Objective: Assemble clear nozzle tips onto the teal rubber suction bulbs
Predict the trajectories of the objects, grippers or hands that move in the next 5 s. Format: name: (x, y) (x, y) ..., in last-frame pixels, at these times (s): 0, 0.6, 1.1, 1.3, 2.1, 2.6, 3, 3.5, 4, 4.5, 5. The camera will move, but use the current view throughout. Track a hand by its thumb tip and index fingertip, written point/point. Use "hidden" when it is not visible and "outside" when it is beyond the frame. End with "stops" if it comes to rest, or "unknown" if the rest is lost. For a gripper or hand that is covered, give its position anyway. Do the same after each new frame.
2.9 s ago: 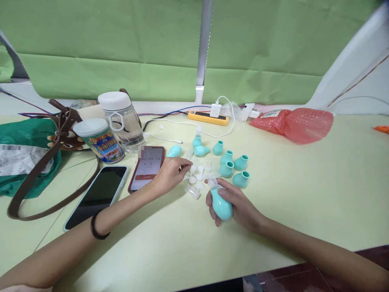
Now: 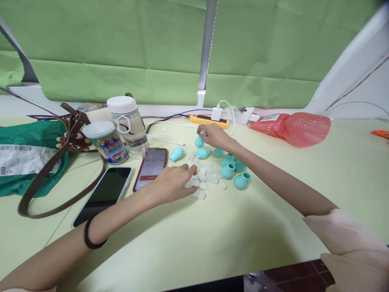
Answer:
teal rubber bulb: (199, 141) (203, 185) (216, 228) (210, 213) (206, 186) (199, 167) (181, 170) (187, 166) stops
clear plastic nozzle connector: hidden (213, 173) (232, 224) (226, 207) (216, 178) (232, 152) (217, 150) (208, 175) (218, 198) (217, 203) (220, 201)
white cone nozzle tip: hidden (224, 167) (231, 190) hidden hidden hidden hidden hidden hidden hidden hidden
left hand: (197, 187)/(195, 177) (214, 185)/(210, 187) (238, 243)/(231, 226) (222, 218)/(225, 216) (221, 189)/(217, 189) (209, 169)/(209, 167) (188, 171)/(185, 168) (192, 169)/(195, 152) (215, 201)/(216, 204) (214, 202)/(220, 204) (212, 196)/(213, 201)
right hand: (203, 134)/(199, 133) (213, 176)/(213, 167) (209, 169)/(233, 188) (202, 160)/(214, 170) (207, 170)/(226, 181) (221, 137)/(237, 155) (212, 148)/(215, 151) (205, 190)/(198, 182) (216, 219)/(216, 214) (218, 218)/(217, 216) (223, 200)/(221, 212)

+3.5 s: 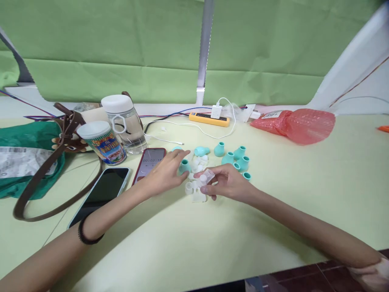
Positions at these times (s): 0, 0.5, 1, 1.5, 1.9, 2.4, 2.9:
clear plastic nozzle connector: (205, 177) (216, 201) (215, 206) (218, 203) (223, 210) (221, 221) (217, 222)
left hand: (190, 170)/(192, 152) (213, 205)/(213, 207) (211, 206)/(217, 207) (209, 200)/(210, 204) (208, 209)/(204, 217) (206, 221)/(210, 226) (196, 173)/(196, 177)
right hand: (202, 193)/(196, 184) (214, 224)/(213, 219) (215, 223)/(215, 220) (221, 203)/(219, 216) (226, 210)/(223, 224) (229, 230)/(223, 234) (225, 239)/(223, 234)

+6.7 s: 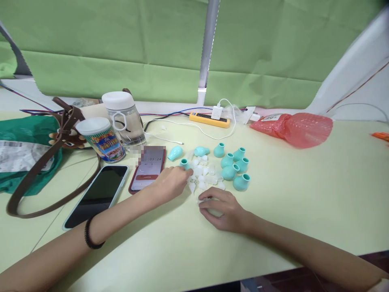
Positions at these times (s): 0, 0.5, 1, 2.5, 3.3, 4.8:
teal rubber bulb: (241, 182) (241, 182) (241, 182) (241, 182) (241, 182) (221, 198)
clear plastic nozzle connector: (204, 201) (205, 202) (203, 203) (206, 196) (205, 200) (194, 200)
left hand: (183, 179)/(189, 176) (188, 180)/(193, 180) (188, 182)/(189, 188) (202, 201)/(210, 193) (203, 204)/(205, 193) (193, 207)/(193, 191)
right hand: (205, 208)/(202, 211) (205, 207)/(201, 201) (203, 207)/(200, 203) (206, 205)/(208, 197) (208, 210)/(211, 193) (216, 208)/(213, 194)

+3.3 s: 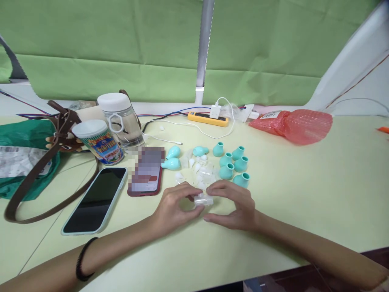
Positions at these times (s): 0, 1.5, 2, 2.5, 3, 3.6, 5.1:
teal rubber bulb: (241, 180) (220, 199) (218, 210) (218, 213) (225, 207) (225, 204) (227, 210)
clear plastic nozzle connector: (204, 200) (192, 201) (197, 206) (201, 210) (206, 201) (212, 198) (213, 201)
white cone nozzle tip: hidden hidden hidden hidden hidden (198, 191) (204, 197)
left hand: (202, 204)/(204, 193) (192, 208)/(192, 192) (193, 213)/(204, 200) (195, 217)/(207, 210) (189, 200)/(200, 181) (191, 196)/(197, 199) (206, 204)/(205, 197)
right hand: (207, 211)/(210, 194) (215, 208)/(212, 194) (211, 217)/(206, 205) (207, 227)/(202, 207) (213, 215)/(211, 199) (214, 207)/(214, 208) (215, 210)/(212, 203)

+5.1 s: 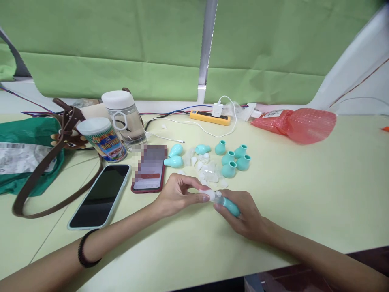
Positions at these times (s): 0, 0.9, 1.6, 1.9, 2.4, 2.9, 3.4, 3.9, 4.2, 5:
teal rubber bulb: (230, 207) (230, 208) (253, 151) stops
clear plastic nozzle connector: (217, 198) (216, 200) (259, 143) (261, 143) stops
white cone nozzle tip: (208, 194) (207, 197) (263, 139) (266, 137) stops
clear plastic nozzle connector: hidden hidden (210, 176) (210, 176) (210, 176) (211, 181) (213, 187) (209, 192) stops
left hand: (209, 200)/(209, 194) (211, 204)/(212, 194) (191, 188)/(196, 182) (189, 191)/(193, 186) (196, 191)/(201, 187) (199, 192)/(198, 197) (201, 192)/(206, 188) (205, 192)/(208, 192) (204, 191)/(207, 191) (204, 189)/(206, 187)
right hand: (218, 207)/(216, 200) (218, 208)/(215, 196) (259, 144)/(263, 141) (258, 146)/(265, 141) (226, 181)/(223, 178) (207, 172)/(207, 170) (215, 181)/(205, 176) (212, 191)/(207, 190) (212, 191)/(204, 183) (211, 193)/(202, 190)

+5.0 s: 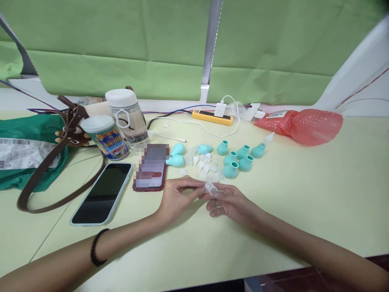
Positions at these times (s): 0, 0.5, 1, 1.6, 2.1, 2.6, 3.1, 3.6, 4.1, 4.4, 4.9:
clear plastic nozzle connector: (211, 189) (214, 192) (214, 191) (215, 195) (215, 195) (215, 200) stops
left hand: (206, 189)/(208, 187) (206, 192)/(213, 190) (203, 195)/(215, 181) (203, 206)/(220, 192) (201, 207)/(217, 193) (207, 200)/(216, 191) (212, 199)/(211, 203) (214, 200)/(211, 203) (214, 204)/(219, 197) (214, 206)/(221, 201) (214, 215)/(214, 206)
right hand: (212, 193)/(204, 190) (214, 193)/(202, 197) (221, 190)/(203, 199) (221, 187)/(212, 211) (221, 184)/(225, 220) (221, 192)/(217, 218) (220, 196)/(214, 218) (221, 193)/(214, 218) (223, 187)/(222, 220) (222, 191)/(219, 220) (219, 188)/(218, 224)

